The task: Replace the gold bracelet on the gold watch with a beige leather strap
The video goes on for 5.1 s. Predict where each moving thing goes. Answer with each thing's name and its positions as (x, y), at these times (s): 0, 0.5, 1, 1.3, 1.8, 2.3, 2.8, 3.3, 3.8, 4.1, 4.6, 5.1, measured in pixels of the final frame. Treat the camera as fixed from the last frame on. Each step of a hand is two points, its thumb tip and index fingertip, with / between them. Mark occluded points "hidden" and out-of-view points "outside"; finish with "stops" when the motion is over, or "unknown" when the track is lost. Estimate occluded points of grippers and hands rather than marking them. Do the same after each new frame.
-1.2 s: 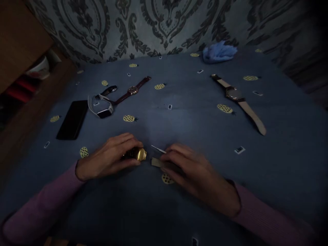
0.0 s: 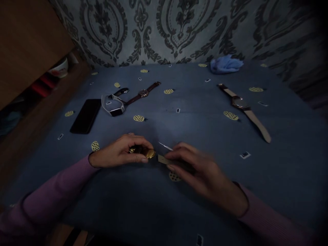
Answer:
beige leather strap: (165, 161) (164, 161) (164, 162) (164, 162) (163, 162) (163, 161) (163, 162) (163, 162) (162, 161) (161, 161) (159, 161) (158, 161)
thin metal spring bar tool: (168, 148) (166, 148) (165, 148) (165, 148) (165, 148) (165, 148) (165, 148) (164, 149) (164, 149) (164, 150) (162, 154) (162, 154)
left hand: (151, 160)/(154, 154) (150, 162)/(153, 156) (150, 163)/(152, 155) (149, 163)/(152, 154) (150, 164)/(151, 155) (150, 165)/(151, 155) (150, 166)/(151, 155) (150, 165)/(150, 155) (150, 165)/(151, 155) (150, 166)/(151, 155) (150, 166)/(151, 156) (151, 167)/(149, 160)
right hand: (170, 163)/(165, 162) (168, 164)/(164, 162) (168, 164)/(163, 161) (168, 165)/(163, 161) (167, 165)/(162, 161) (168, 165)/(162, 160) (168, 165)/(162, 160) (167, 164)/(161, 160) (167, 164)/(160, 160) (166, 164)/(160, 161) (166, 165)/(155, 159) (166, 163)/(156, 159)

